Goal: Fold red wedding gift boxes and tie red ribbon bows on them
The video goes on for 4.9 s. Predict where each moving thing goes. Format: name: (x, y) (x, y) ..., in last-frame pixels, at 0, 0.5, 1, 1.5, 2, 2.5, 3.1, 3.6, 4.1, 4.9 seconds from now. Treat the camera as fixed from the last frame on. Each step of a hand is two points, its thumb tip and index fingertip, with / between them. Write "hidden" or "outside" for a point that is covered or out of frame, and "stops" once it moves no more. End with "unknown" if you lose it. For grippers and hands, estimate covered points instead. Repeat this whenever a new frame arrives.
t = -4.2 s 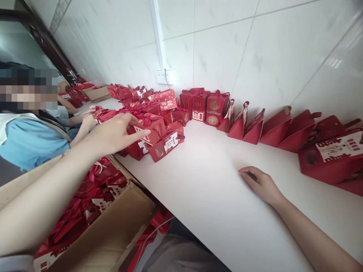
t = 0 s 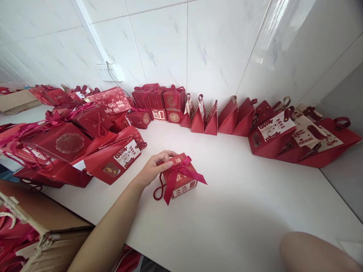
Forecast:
small red gift box with ribbon bow and double-happiness label: (180, 177) (181, 178) (175, 177) (174, 173) (177, 176) (179, 179) (180, 184) (180, 184) (181, 183) (174, 172)
left hand: (173, 164)/(163, 168) (174, 167)/(171, 174) (169, 157)/(171, 160) (175, 164)/(159, 165) (171, 158)/(168, 167) (180, 171)/(165, 170) (182, 172)/(168, 175) (182, 174)/(167, 176) (175, 167)/(166, 175) (168, 155)/(168, 159)

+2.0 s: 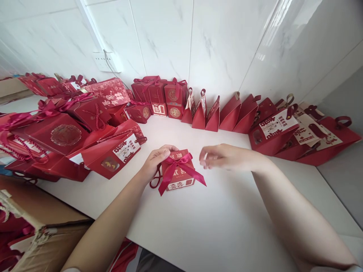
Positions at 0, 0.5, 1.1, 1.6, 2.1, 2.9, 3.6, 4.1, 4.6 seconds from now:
small red gift box with ribbon bow and double-happiness label: (179, 171) (181, 174) (181, 179) (182, 179) (182, 178) (175, 167) (180, 144) (182, 140) (180, 141)
left hand: (172, 153)/(169, 162) (181, 166)/(166, 165) (184, 167)/(168, 170) (184, 169)/(168, 171) (177, 162)/(167, 170) (170, 150)/(169, 154) (168, 146)/(171, 136) (171, 139)/(174, 132) (168, 139)/(171, 134)
right hand: (201, 165)/(202, 166) (190, 163)/(190, 162) (189, 169)/(197, 171) (188, 169)/(196, 170) (189, 166)/(197, 168) (188, 183)/(184, 137) (185, 151)/(187, 136) (191, 145)/(190, 135) (190, 147)/(188, 136)

